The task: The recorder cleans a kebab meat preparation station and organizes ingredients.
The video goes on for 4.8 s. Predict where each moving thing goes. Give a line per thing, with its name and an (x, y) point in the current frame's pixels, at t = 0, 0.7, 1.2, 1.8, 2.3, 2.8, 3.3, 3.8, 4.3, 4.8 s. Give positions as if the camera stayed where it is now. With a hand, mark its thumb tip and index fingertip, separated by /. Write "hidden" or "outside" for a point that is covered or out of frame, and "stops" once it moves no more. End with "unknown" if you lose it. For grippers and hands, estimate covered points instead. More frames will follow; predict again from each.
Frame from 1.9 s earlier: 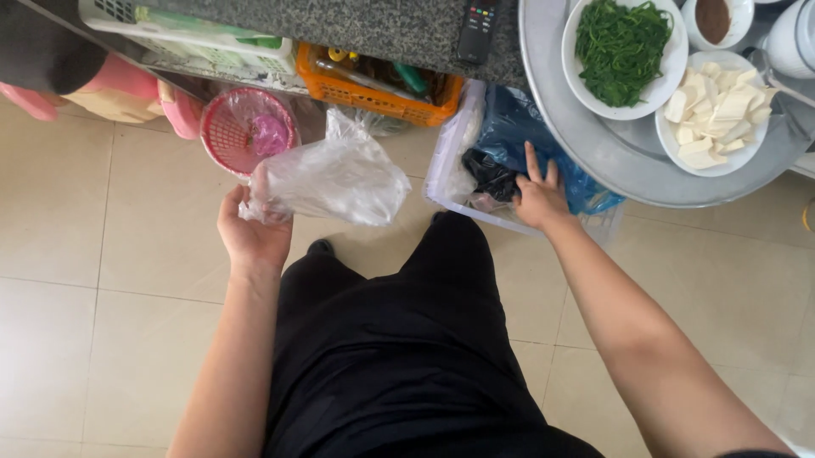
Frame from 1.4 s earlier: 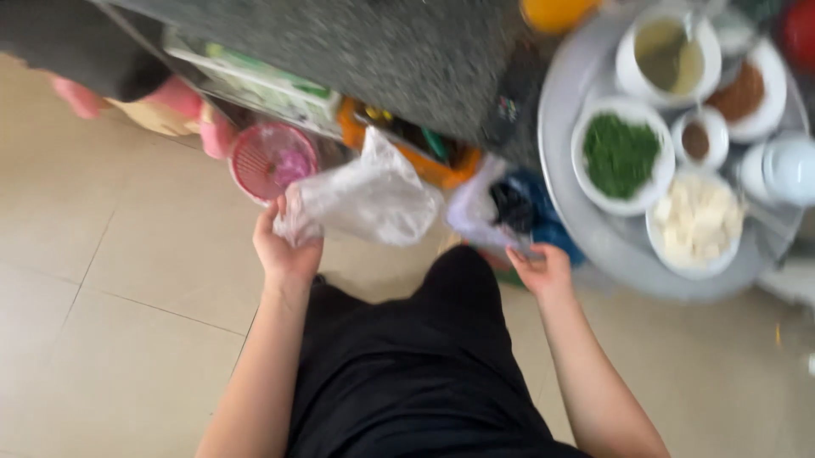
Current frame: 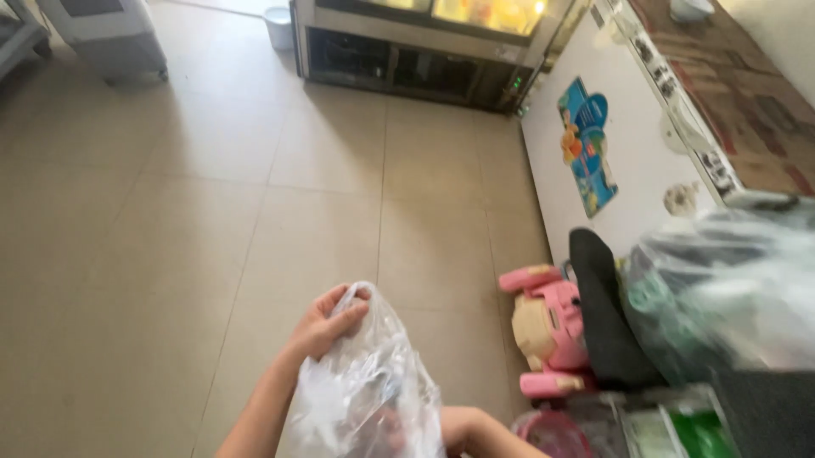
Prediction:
clear plastic bag: (367, 384) (236, 100) (148, 29) outside outside outside outside outside outside outside
left hand: (360, 303)/(366, 298) (218, 121)/(216, 126) (123, 42)/(124, 34) outside outside outside outside outside outside outside
right hand: (397, 414)/(382, 420) (276, 80)/(274, 72) (165, 7)/(176, 23) outside outside outside outside outside outside outside

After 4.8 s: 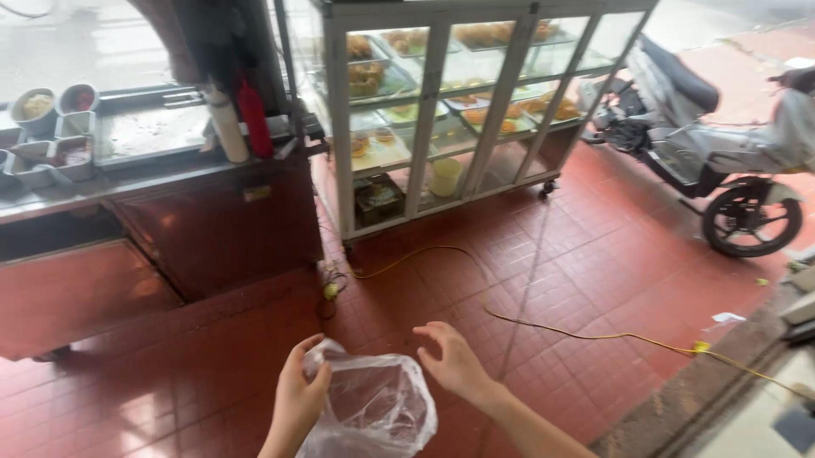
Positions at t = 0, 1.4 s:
clear plastic bag: (372, 407) outside
left hand: (330, 365)/(323, 339) outside
right hand: (421, 352)/(419, 329) outside

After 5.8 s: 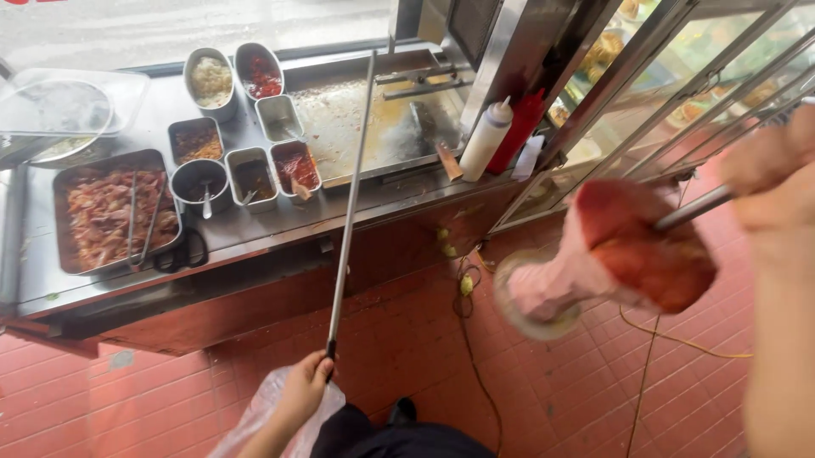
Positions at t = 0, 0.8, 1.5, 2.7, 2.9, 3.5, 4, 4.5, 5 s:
clear plastic bag: (274, 413) (346, 267) (375, 243) outside outside outside outside outside hidden
kebab meat on a spit: (611, 254) (454, 73) (524, 137) outside outside outside outside hidden hidden
long thin metal rod: (353, 204) (348, 101) (363, 98) hidden hidden hidden hidden hidden hidden
left hand: (331, 359)/(336, 356) (358, 189)/(361, 198) (401, 251)/(397, 245) outside outside outside outside unknown
right hand: (810, 118)/(793, 180) outside (714, 54)/(675, 120) outside outside outside unknown

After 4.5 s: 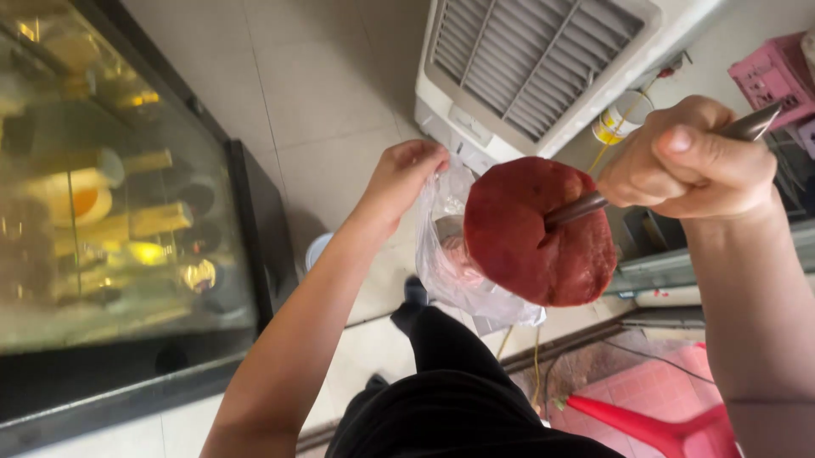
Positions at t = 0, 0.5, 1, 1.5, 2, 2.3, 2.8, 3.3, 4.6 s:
clear plastic bag: (458, 261) (397, 6) outside outside outside outside outside outside outside
kebab meat on a spit: (530, 235) outside outside outside outside outside outside outside outside
left hand: (441, 151)/(447, 154) outside outside outside outside outside outside outside outside
right hand: (682, 132)/(712, 164) outside outside outside outside outside outside outside outside

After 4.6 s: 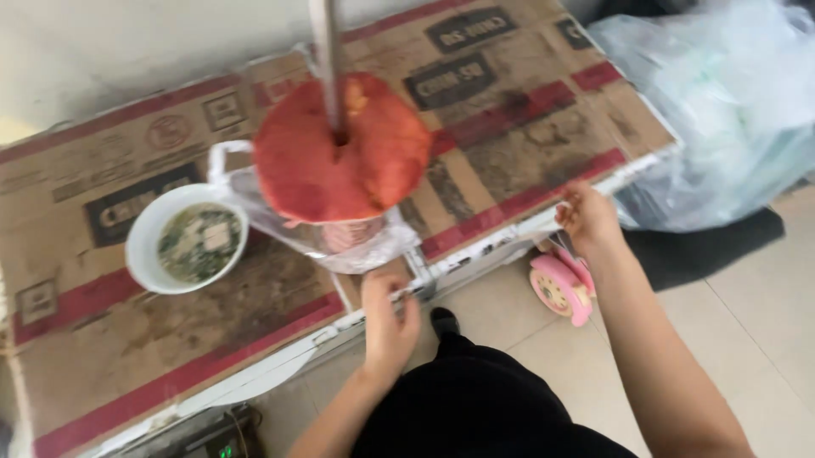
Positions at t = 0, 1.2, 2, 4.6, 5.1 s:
clear plastic bag: (334, 235) (301, 247) (306, 245) (331, 236) (331, 236)
kebab meat on a spit: (341, 163) (248, 186) (251, 186) (312, 178) (312, 178)
cardboard-covered freezer lid: (509, 127) (509, 127) (518, 104) hidden hidden
left hand: (405, 295)/(397, 280) (367, 239)/(357, 209) (369, 247)/(359, 217) (430, 207)/(404, 186) (453, 160)/(432, 132)
right hand: (572, 184)/(568, 188) (564, 217)/(564, 224) (558, 209)/(545, 215) unknown

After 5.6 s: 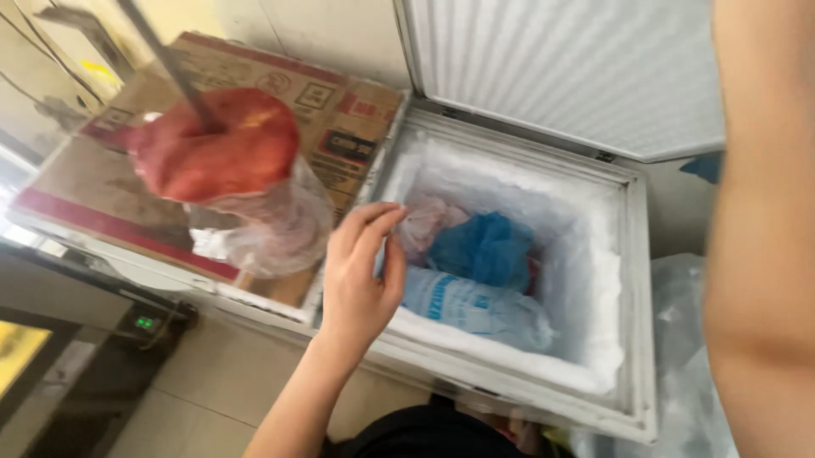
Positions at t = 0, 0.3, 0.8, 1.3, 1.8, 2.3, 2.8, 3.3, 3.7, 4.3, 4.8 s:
clear plastic bag: (265, 229) (265, 229) (265, 229) (265, 229) (265, 229) (395, 256) (452, 270) (436, 263) (431, 269) (443, 270) (443, 270)
kebab meat on a spit: (229, 163) (229, 163) (229, 163) (229, 163) (240, 178) (422, 233) (511, 267) (489, 252) (497, 264) (541, 277) (533, 263)
cardboard-covered freezer lid: (567, 70) (534, 198) (510, 254) (440, 223) stops
white bowl of soup: (165, 160) (165, 160) (165, 160) (165, 160) (224, 159) (226, 155) (373, 161) (461, 177) (467, 180) (458, 178) (458, 178)
left hand: (388, 242)/(393, 210) (160, 174)/(137, 148) (164, 134)/(150, 100) (137, 194)/(138, 183) (221, 191)/(225, 184) (226, 191)/(235, 170) (354, 195)/(369, 177) (442, 205)/(452, 187) (457, 208)/(466, 211) (233, 264)/(238, 254) (205, 262)/(218, 262)
right hand: (731, 35)/(753, 14) (575, 324)/(587, 303) (478, 396)/(478, 364) (331, 164)/(332, 145) outside/(265, 62) (635, 113)/(581, 174) (764, 191)/(690, 214) (683, 164)/(623, 209) (719, 186)/(654, 224) (586, 251)/(650, 275) (311, 295)/(316, 291)

